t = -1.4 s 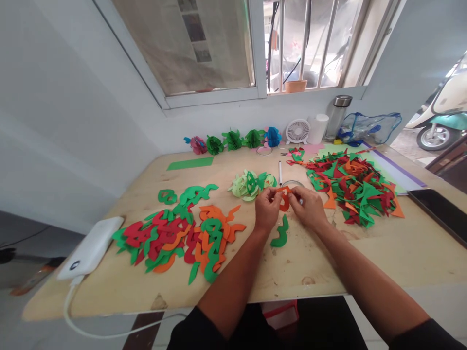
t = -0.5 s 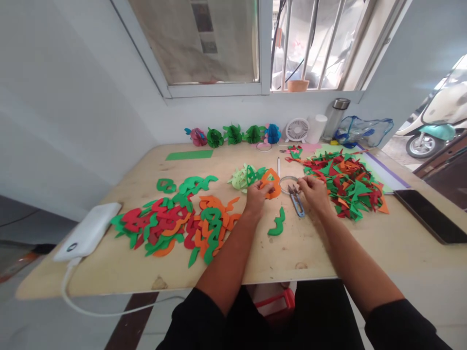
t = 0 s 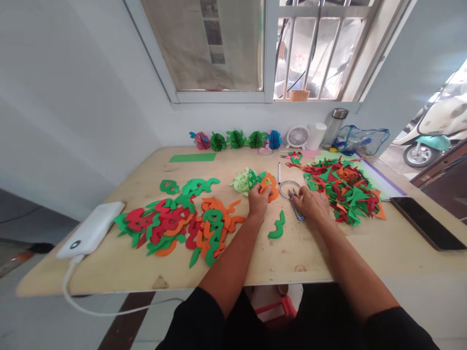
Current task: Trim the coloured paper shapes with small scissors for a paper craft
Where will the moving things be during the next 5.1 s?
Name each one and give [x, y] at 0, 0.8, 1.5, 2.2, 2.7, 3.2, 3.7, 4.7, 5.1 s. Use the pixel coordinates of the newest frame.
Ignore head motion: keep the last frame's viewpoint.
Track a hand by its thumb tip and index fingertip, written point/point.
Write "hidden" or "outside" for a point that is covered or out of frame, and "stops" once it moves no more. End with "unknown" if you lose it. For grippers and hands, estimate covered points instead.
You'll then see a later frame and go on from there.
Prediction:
orange paper cutout: [270, 187] [302, 215] [288, 206] stops
small blue scissors: [296, 207] [306, 193] [328, 186] [320, 178] [317, 176] [320, 177] hidden [306, 181] [305, 180]
thin white tape roll: [290, 190] [290, 190] [292, 184] [292, 181] [291, 181] [295, 185] [282, 181] [292, 185] [292, 184]
left hand: [271, 188]/[271, 191] [270, 206]/[268, 205] [292, 195]/[294, 196] [295, 190]/[294, 188] [294, 189]/[294, 186] [293, 190]/[295, 184] [284, 183]/[286, 180] [289, 187]/[291, 184] [290, 186]/[292, 183]
right hand: [294, 196]/[301, 196] [304, 190]/[302, 184] [324, 176]/[321, 179] [305, 181]/[303, 182] stops

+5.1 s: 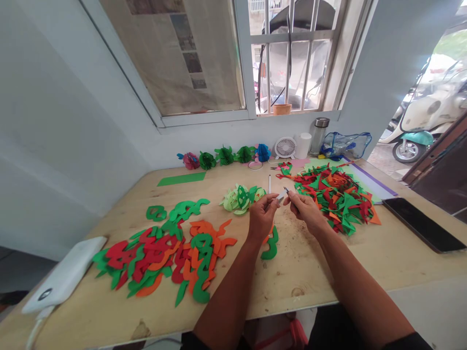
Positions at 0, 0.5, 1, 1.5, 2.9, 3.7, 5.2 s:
right hand: [289, 193]/[285, 206] [288, 192]/[285, 205] [286, 196]/[287, 208] [286, 195]/[286, 207] [283, 198]/[284, 207] stops

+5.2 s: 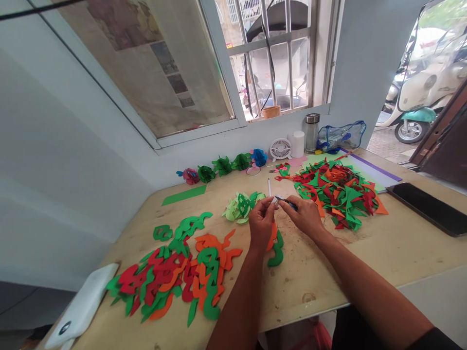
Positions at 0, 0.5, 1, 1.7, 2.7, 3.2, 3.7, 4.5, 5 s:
small blue scissors: [286, 203] [289, 199] [286, 202] [285, 203] [288, 200] [282, 205] [281, 209] stops
thin white tape roll: [274, 202] [275, 201] [275, 203] [274, 204] [283, 210] [276, 215] stops
left hand: [275, 204]/[275, 199] [274, 205]/[273, 200] [275, 204]/[274, 199] [277, 204]/[275, 199] [287, 211]/[289, 205] [263, 203]/[264, 199] [270, 207]/[272, 202] [266, 206]/[267, 200] [267, 205]/[270, 204]
right hand: [280, 203]/[284, 209] [282, 200]/[288, 206] [278, 204]/[285, 209] [279, 204]/[285, 209] [282, 202]/[290, 204] [278, 207]/[287, 209] [276, 212]/[284, 212] stops

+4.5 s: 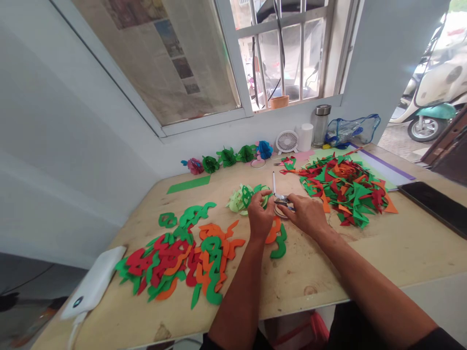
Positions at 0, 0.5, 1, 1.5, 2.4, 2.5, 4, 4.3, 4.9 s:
left hand: [271, 199]/[273, 193] [272, 198]/[275, 197] [269, 196]/[271, 195] [272, 200]/[271, 191] [274, 201]/[272, 190] [274, 201]/[272, 190] [273, 202]/[264, 182] stops

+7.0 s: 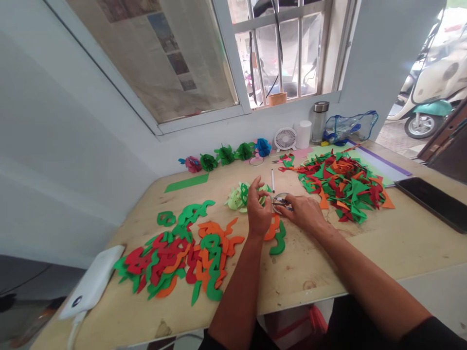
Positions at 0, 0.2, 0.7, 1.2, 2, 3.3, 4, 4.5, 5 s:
small blue scissors: [282, 203] [282, 204] [284, 206] [284, 205] [284, 206] [289, 202] hidden hidden [303, 209]
left hand: [267, 200]/[261, 179] [267, 200]/[265, 180] [272, 202]/[273, 186] [273, 203]/[276, 188] [275, 200]/[277, 189] [262, 193]/[257, 186] [258, 194]/[253, 187] [255, 195]/[252, 190] [252, 193]/[248, 187]
right hand: [278, 207]/[285, 205] [278, 207]/[285, 205] [279, 208]/[284, 204] [279, 208]/[285, 206] [279, 208]/[285, 206] [293, 197]/[296, 198] [285, 202]/[285, 206] [280, 212]/[279, 214] [272, 216]/[275, 222]

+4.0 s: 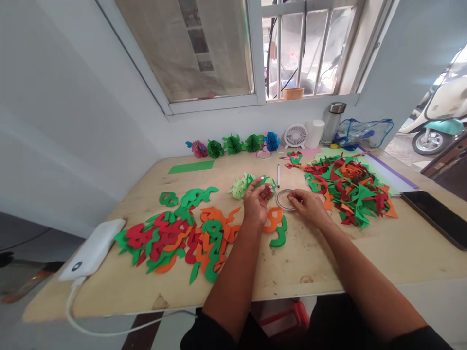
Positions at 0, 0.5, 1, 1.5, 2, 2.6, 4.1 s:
orange paper cutout: [272, 220] [272, 220] [278, 227] [284, 208] [284, 206] [282, 209] [287, 210]
left hand: [266, 186]/[262, 179] [263, 187]/[260, 182] [261, 185]/[257, 179] [268, 186]/[262, 178] [277, 187]/[268, 176] [281, 189]/[271, 178] [284, 198]/[278, 177]
right hand: [291, 198]/[290, 203] [285, 207]/[283, 209] [276, 210]/[278, 216] [284, 200]/[283, 200] [284, 198]/[285, 195] [282, 202]/[278, 198] [292, 192]/[295, 196]

